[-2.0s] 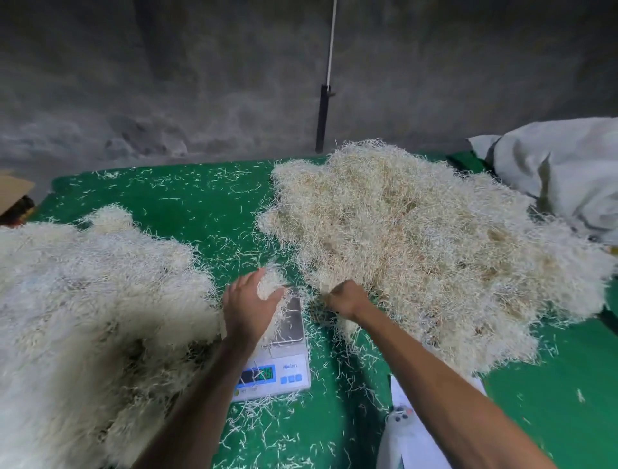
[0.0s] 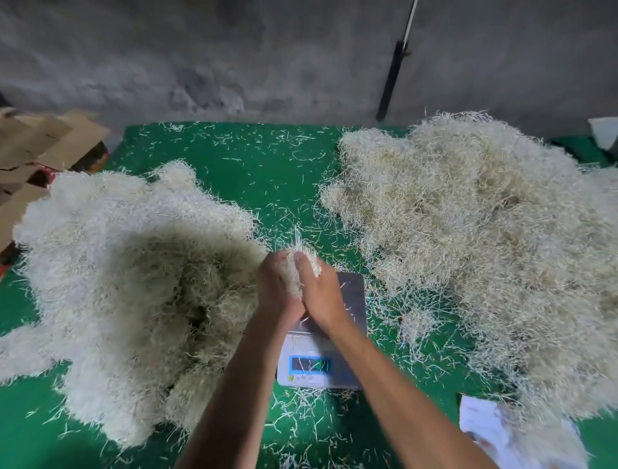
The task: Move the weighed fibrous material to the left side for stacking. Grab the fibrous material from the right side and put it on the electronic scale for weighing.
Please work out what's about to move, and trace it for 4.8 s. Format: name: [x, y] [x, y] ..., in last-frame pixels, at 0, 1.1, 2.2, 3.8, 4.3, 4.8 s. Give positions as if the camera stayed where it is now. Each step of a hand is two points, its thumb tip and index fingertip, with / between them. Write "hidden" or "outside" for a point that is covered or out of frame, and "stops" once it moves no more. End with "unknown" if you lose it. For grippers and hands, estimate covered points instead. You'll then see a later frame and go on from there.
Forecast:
clump of pale shredded fibers: [297, 269] [303, 275] hidden [281, 258] stops
clump of pale shredded fibers: hidden hidden hidden [404, 259] [386, 234] [389, 227]
right hand: [292, 255]/[288, 259] [283, 269]/[281, 258] [355, 238]/[348, 237] [425, 233]/[407, 248] [479, 277]/[468, 278] [424, 186]/[402, 208]

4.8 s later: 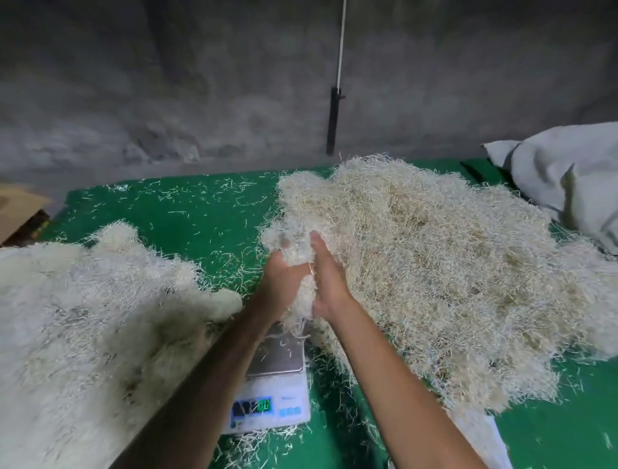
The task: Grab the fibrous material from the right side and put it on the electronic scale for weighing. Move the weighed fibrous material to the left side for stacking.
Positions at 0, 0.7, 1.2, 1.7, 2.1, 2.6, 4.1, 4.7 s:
clump of pale shredded fibers: [297, 266] [206, 339] [225, 342] [247, 318] [252, 346] [252, 346] [231, 338] [241, 332]
left hand: [312, 266]/[308, 252] [190, 315]/[216, 320] [212, 322]/[234, 332] [228, 328]/[231, 321] [208, 386]/[200, 370] outside/[218, 461] [224, 347]/[214, 359] [201, 352]/[192, 372]
right hand: [310, 231]/[309, 247] [194, 336]/[197, 326] [204, 361]/[217, 331] [247, 327]/[276, 288] [274, 369]/[303, 350] outside/[310, 443] [241, 355]/[229, 320] [260, 314]/[267, 305]

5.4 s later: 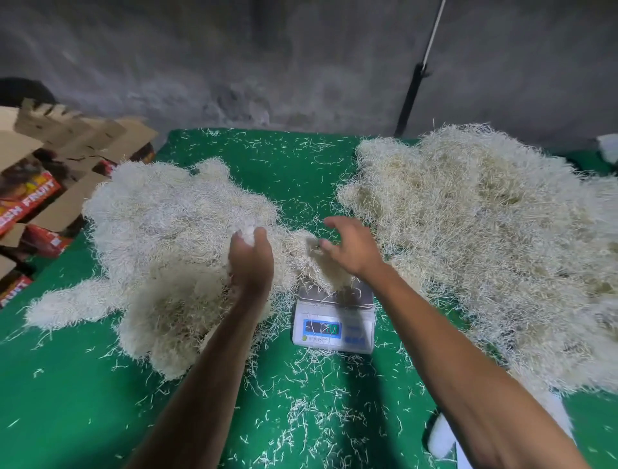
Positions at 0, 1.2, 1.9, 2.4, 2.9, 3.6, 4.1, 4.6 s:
clump of pale shredded fibers: [326, 269] [326, 269] [326, 269] [316, 265] [317, 263] [314, 258] [323, 258] [356, 259]
left hand: [260, 231]/[255, 239] [316, 377]/[320, 365] [302, 315]/[299, 295] [309, 266]/[309, 269] [310, 255]/[311, 274] [310, 258]/[316, 262] [308, 246]/[287, 244] [334, 250]/[329, 257]
right hand: [319, 241]/[324, 218] [363, 387]/[372, 365] [345, 312]/[349, 298] [322, 280]/[320, 254] [324, 266]/[324, 260] [327, 259]/[320, 255] [333, 263]/[333, 241] [377, 243]/[380, 247]

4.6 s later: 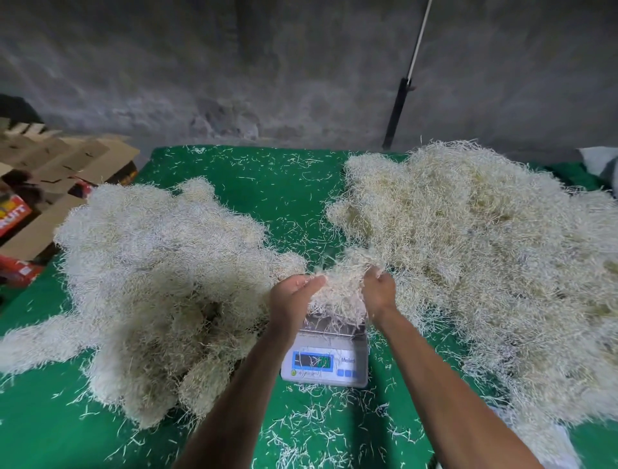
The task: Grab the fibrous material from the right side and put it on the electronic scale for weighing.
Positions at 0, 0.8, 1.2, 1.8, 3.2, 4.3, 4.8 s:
clump of pale shredded fibers: [346, 288] [349, 281] [361, 287] [335, 293] [338, 303] stops
left hand: [322, 280]/[317, 287] [313, 288]/[309, 277] [246, 268]/[242, 261] [285, 303]/[285, 294] [278, 280]/[258, 253] [316, 318]/[311, 323] [290, 334]/[291, 341]
right hand: [368, 269]/[371, 271] [358, 277]/[383, 266] [368, 286]/[395, 274] [370, 285]/[369, 285] [305, 254]/[305, 248] [399, 288]/[415, 273] [367, 305]/[368, 309]

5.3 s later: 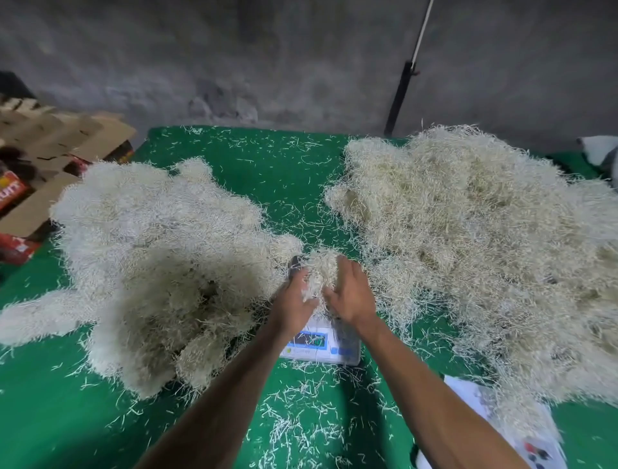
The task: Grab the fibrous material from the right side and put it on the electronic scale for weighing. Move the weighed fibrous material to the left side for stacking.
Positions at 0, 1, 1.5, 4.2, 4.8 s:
clump of pale shredded fibers: [322, 274] [318, 270] [312, 283] hidden hidden
left hand: [314, 301]/[305, 272] [223, 266]/[240, 276] [280, 264]/[273, 282] unknown
right hand: [322, 288]/[338, 258] [338, 288]/[334, 286] [285, 276]/[283, 245] unknown

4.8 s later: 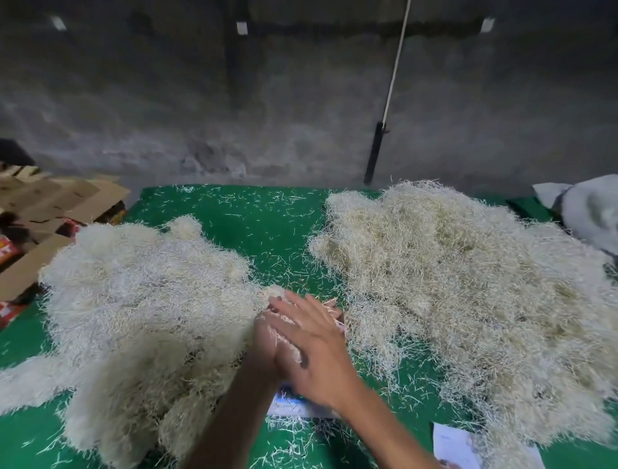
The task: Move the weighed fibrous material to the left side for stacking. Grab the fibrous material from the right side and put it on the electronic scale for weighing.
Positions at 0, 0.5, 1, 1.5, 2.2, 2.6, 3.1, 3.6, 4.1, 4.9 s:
clump of pale shredded fibers: hidden hidden hidden hidden [368, 317] [371, 309] [368, 326] [360, 318] [349, 294] [300, 303]

